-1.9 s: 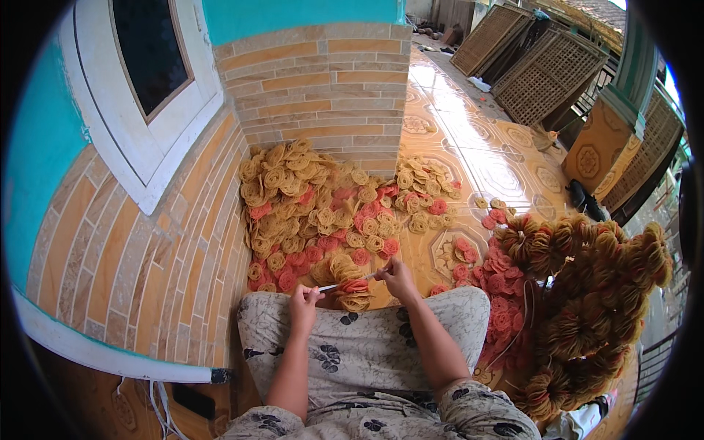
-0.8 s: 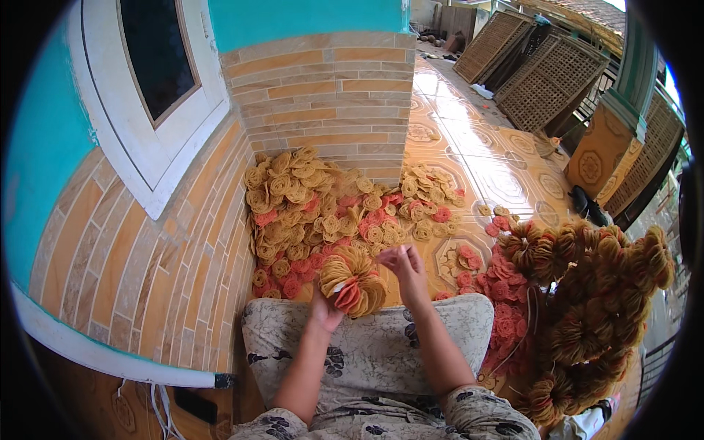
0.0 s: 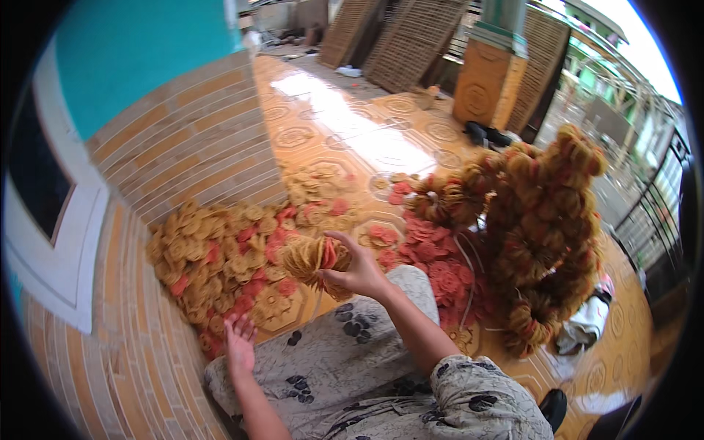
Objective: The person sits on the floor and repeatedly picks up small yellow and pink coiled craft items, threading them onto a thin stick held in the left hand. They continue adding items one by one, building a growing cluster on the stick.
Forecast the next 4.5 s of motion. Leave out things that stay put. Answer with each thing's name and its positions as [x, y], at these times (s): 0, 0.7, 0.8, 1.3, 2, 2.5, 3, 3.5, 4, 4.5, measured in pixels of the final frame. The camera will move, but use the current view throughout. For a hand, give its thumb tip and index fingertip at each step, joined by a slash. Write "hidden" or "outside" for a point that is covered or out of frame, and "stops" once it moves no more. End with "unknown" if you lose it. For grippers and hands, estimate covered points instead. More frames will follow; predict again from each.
ring bundle of yellow and pink coils: [316, 264] [541, 257] [527, 246] stops
white plastic string: hidden hidden [474, 261] [395, 272] [306, 395] [326, 394] [334, 395] stops
thin threading stick: hidden hidden hidden hidden hidden hidden [306, 293] [302, 301] [293, 304] [293, 305]
left hand: [224, 323]/[234, 316] [241, 320]/[245, 316] [242, 321]/[246, 318] [288, 317]/[301, 312] [255, 311]/[260, 303] [263, 305]/[270, 302] [270, 306]/[273, 302] [276, 305]/[278, 305] stops
right hand: [327, 274]/[331, 236] [546, 254]/[557, 241] [503, 258]/[506, 254] [352, 296]/[350, 293] [342, 238]/[353, 232] [365, 237]/[366, 236] [305, 286]/[307, 284] [293, 290]/[290, 293] [287, 301]/[284, 302] [287, 301]/[284, 302]

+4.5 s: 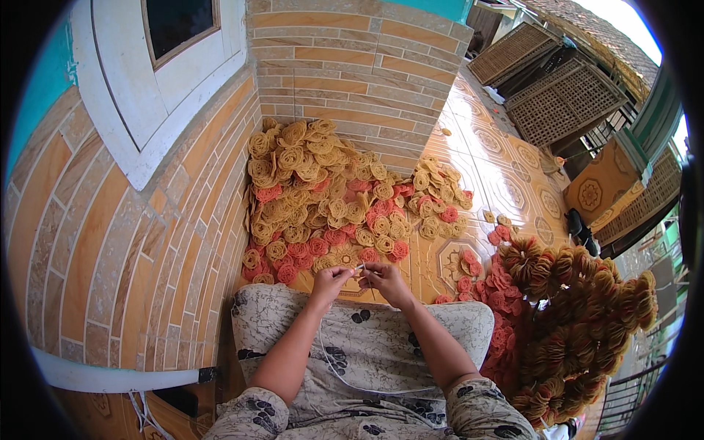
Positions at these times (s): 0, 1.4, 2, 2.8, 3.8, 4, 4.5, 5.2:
white plastic string: [347, 383] [342, 381] [346, 372] [325, 326] [226, 364] [272, 341] [320, 313] [329, 298]
thin threading stick: [366, 277] [362, 277] [362, 276] [301, 234] hidden hidden [363, 235] [368, 255]
yellow coil: hidden hidden hidden hidden hidden hidden [410, 241] [380, 242]
left hand: [351, 270]/[353, 272] [353, 272]/[355, 275] [358, 281]/[357, 276] [299, 248]/[302, 244] [93, 365]/[93, 354] unknown
right hand: [365, 270]/[360, 269] [357, 284]/[361, 277] [368, 279]/[369, 275] [345, 227]/[347, 206] [398, 258]/[394, 247] [424, 249]/[425, 235] [402, 254]/[404, 248] [382, 241]/[385, 240]

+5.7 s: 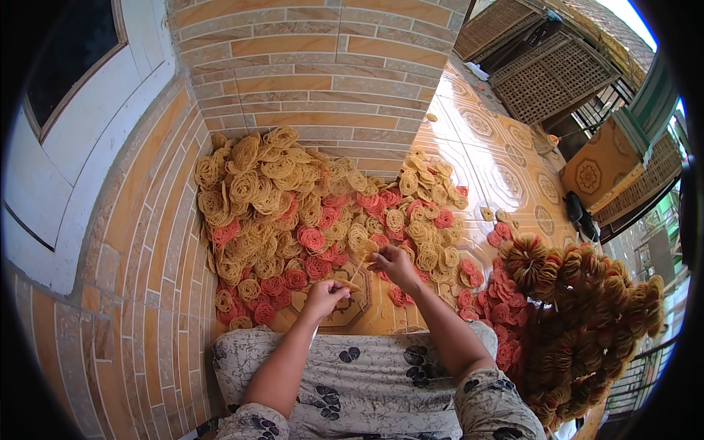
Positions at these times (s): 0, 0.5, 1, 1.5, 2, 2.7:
thin threading stick: [355, 272] [352, 259] [376, 278] [379, 281] [376, 278] [367, 271]
yellow coil: [365, 251] [342, 277] [363, 293] [366, 295] [367, 291] [360, 283]
yellow coil: hidden [361, 232] [398, 269] [395, 266] [387, 262] [362, 280]
left hand: [347, 289]/[347, 290] [342, 283]/[342, 283] [363, 298]/[363, 298] [366, 302]/[367, 302] [364, 299]/[364, 298] [358, 292]/[357, 292]
right hand: [374, 253]/[372, 256] [369, 242]/[370, 224] [402, 267]/[400, 260] [396, 271]/[395, 257] [392, 262]/[391, 253] unknown

